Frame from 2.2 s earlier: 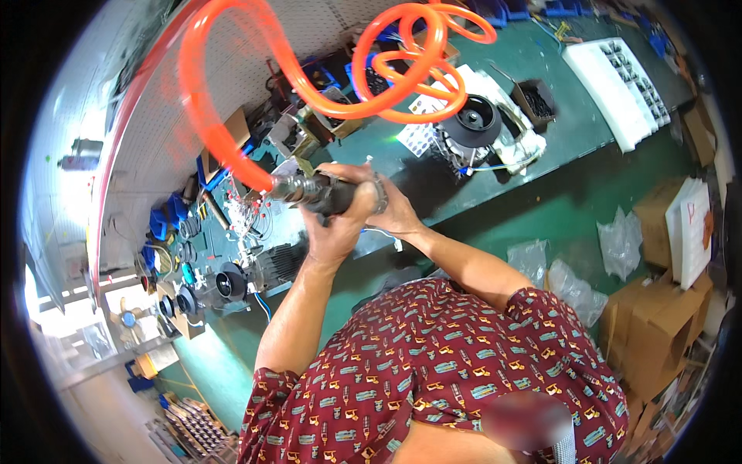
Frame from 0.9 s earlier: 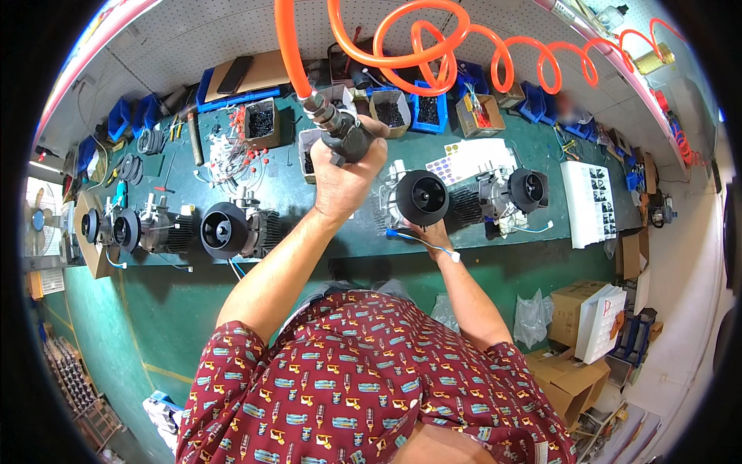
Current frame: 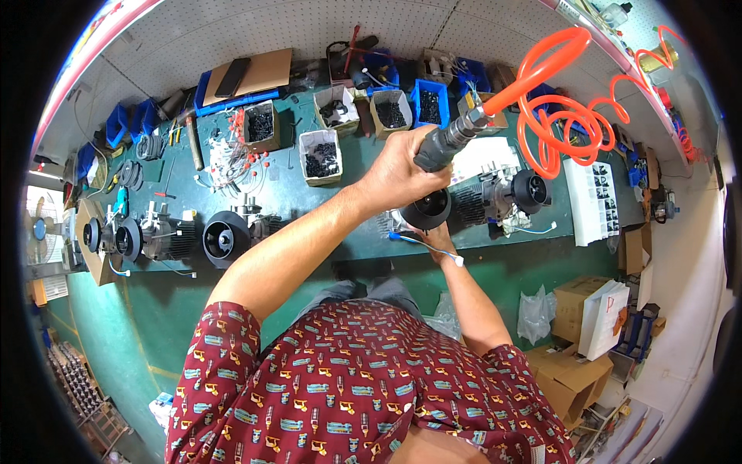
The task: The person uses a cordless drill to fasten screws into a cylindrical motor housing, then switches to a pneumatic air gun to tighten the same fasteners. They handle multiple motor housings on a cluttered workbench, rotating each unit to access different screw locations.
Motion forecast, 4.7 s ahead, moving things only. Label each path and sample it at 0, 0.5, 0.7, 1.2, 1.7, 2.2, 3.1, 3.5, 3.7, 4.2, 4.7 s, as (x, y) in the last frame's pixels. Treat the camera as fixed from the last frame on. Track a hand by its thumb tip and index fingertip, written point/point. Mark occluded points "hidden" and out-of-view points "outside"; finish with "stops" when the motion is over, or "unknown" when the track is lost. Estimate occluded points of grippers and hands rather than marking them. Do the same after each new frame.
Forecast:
pneumatic screwdriver with orange hose: (441, 146) (422, 138) (394, 126) (177, 174) (180, 171) (197, 181) (145, 197) (138, 269) (141, 271) (142, 275) (163, 267)
left hand: (449, 175)/(444, 160) (440, 162)/(438, 157) (426, 145)/(423, 131) (208, 161)/(202, 147) (204, 167)/(200, 154) (234, 192)/(230, 181) (169, 201)/(166, 186) (160, 258)/(152, 248) (162, 260)/(154, 249) (162, 262)/(154, 251) (188, 261)/(179, 254)
right hand: (410, 219)/(411, 200) (403, 219)/(409, 196) (404, 216)/(411, 192) (381, 265)/(382, 259) (247, 256)/(264, 216) (244, 256)/(263, 213) (256, 250)/(274, 209) stops

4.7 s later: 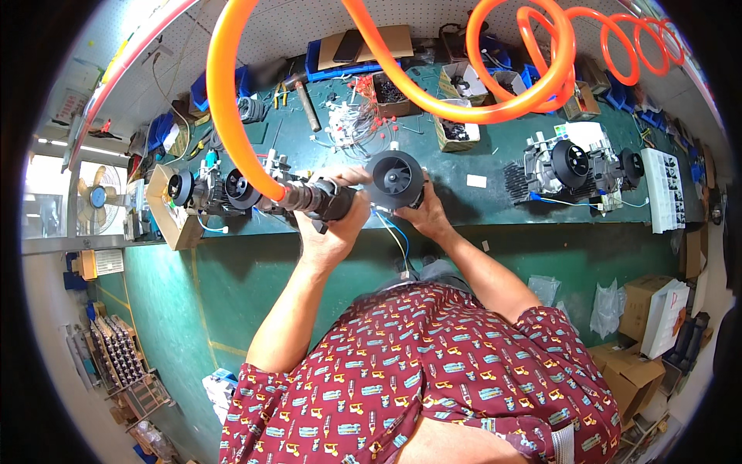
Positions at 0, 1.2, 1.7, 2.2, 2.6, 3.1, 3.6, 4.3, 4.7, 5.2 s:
pneumatic screwdriver with orange hose: (325, 200) (316, 212) (360, 209) (381, 197) (387, 197) (350, 178) (304, 107) (312, 111) (377, 115) (356, 110)
left hand: (362, 194)/(355, 182) (362, 199)/(346, 180) (404, 201)/(388, 179) (423, 195)/(413, 180) (426, 194)/(418, 182) (393, 188)/(390, 167) (334, 115)/(332, 102) (341, 120)/(337, 106) (388, 134)/(385, 124) (382, 128)/(376, 119)
right hand: (394, 211)/(413, 170) (389, 211)/(412, 170) (387, 211)/(409, 175) (385, 211)/(405, 176) (383, 210)/(403, 181) (392, 212)/(412, 171) (401, 201)/(406, 179) (402, 210)/(419, 183) (411, 199)/(413, 184) (398, 199)/(406, 178)

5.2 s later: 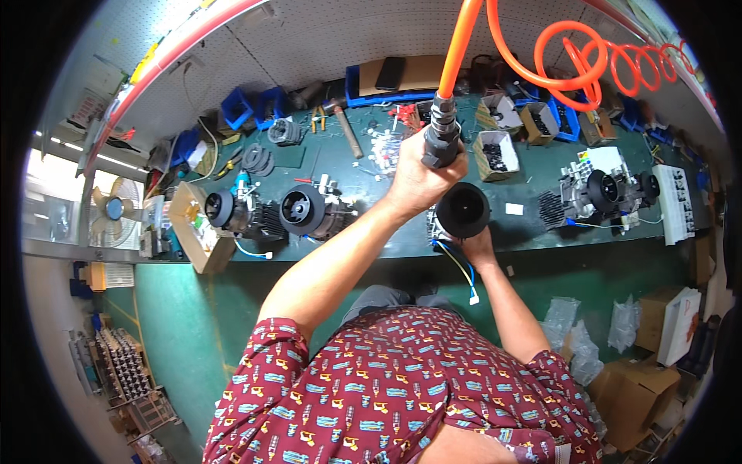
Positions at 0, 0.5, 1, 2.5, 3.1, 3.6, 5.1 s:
pneumatic screwdriver with orange hose: (441, 142) (287, 128) (269, 153) (249, 142) (222, 207) (227, 210) (228, 224)
left hand: (466, 161)/(460, 152) (327, 134)/(329, 124) (297, 153)/(293, 141) (280, 149)/(281, 137) (248, 204)/(244, 193) (254, 210)/(250, 196) (257, 219)/(249, 205)
right hand: (449, 228)/(456, 208) (478, 263)/(478, 257) (332, 240)/(353, 218) (321, 232)/(343, 206) (320, 231)/(346, 202) stops

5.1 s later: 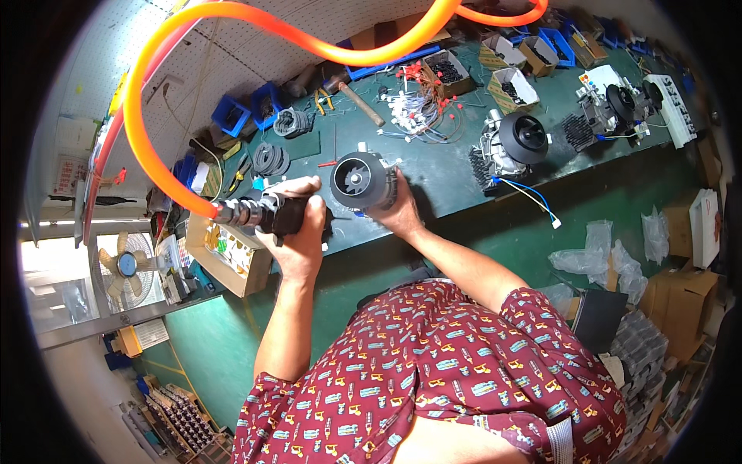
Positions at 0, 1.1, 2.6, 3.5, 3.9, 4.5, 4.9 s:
pneumatic screwdriver with orange hose: (282, 215) (338, 197) (254, 136) (305, 133) (317, 121) (307, 117) (298, 131)
left hand: (316, 198)/(303, 184) (375, 190)/(365, 172) (278, 141)/(275, 129) (320, 144)/(315, 128) (334, 138)/(328, 121) (331, 128)/(326, 121) (325, 137)/(317, 132)
right hand: (365, 209)/(390, 169) (366, 211)/(391, 173) (377, 205)/(390, 176) (380, 203)/(390, 180) (381, 205)/(390, 181) (369, 200)/(388, 171) (372, 203)/(400, 169)

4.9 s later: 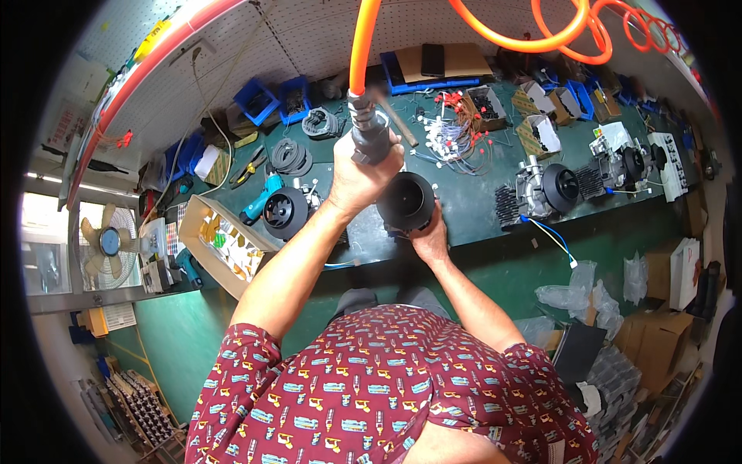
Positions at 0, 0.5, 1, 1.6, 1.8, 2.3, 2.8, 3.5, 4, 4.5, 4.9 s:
pneumatic screwdriver with orange hose: (370, 137) (384, 136) (268, 135) (250, 157) (244, 160) (245, 160) (249, 157) (198, 194) (203, 229) (224, 223) (221, 224)
left hand: (398, 151)/(392, 143) (406, 153)/(398, 144) (309, 144)/(305, 130) (279, 153)/(271, 142) (273, 154)/(265, 144) (277, 159)/(268, 148) (281, 155)/(272, 153) (226, 199)/(224, 188) (227, 225)/(219, 213) (249, 229)/(246, 218) (252, 225)/(239, 219)
right hand: (402, 222)/(433, 193) (404, 222)/(426, 195) (432, 240)/(452, 236) (311, 238)/(338, 200) (304, 237)/(336, 198) (302, 238)/(333, 200) (302, 240)/(333, 200) (300, 237)/(332, 209) (301, 235)/(336, 206) (305, 235)/(340, 208) (307, 235)/(326, 214)

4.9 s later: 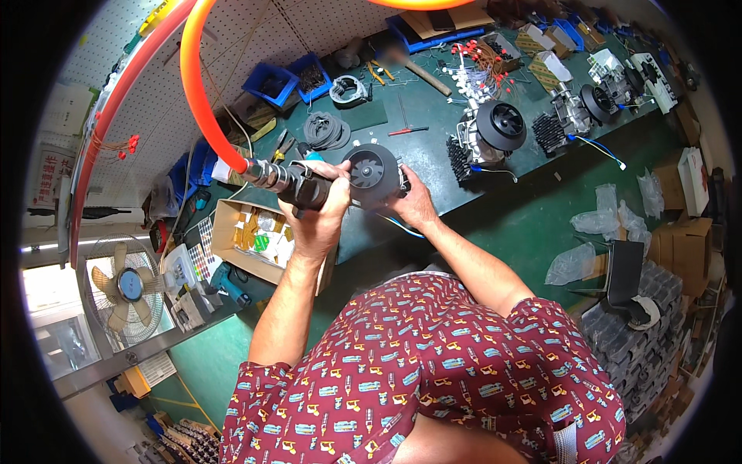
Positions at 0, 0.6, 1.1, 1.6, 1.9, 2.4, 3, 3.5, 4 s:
pneumatic screwdriver with orange hose: (304, 187) (306, 183) (351, 176) (362, 175) (386, 151) (381, 148) (374, 92) (292, 114) (292, 119)
motor housing with black fan: (374, 179) (380, 179) (398, 182) (404, 179) (389, 176) (366, 172) (342, 168) (331, 194) (336, 190)
left hand: (346, 178)/(330, 173) (349, 177)/(341, 163) (395, 167)/(383, 151) (407, 170)/(401, 151) (421, 156)/(417, 144) (414, 155)/(407, 142) (389, 137)/(384, 112) (316, 121)/(308, 109) (317, 124)/(307, 112)

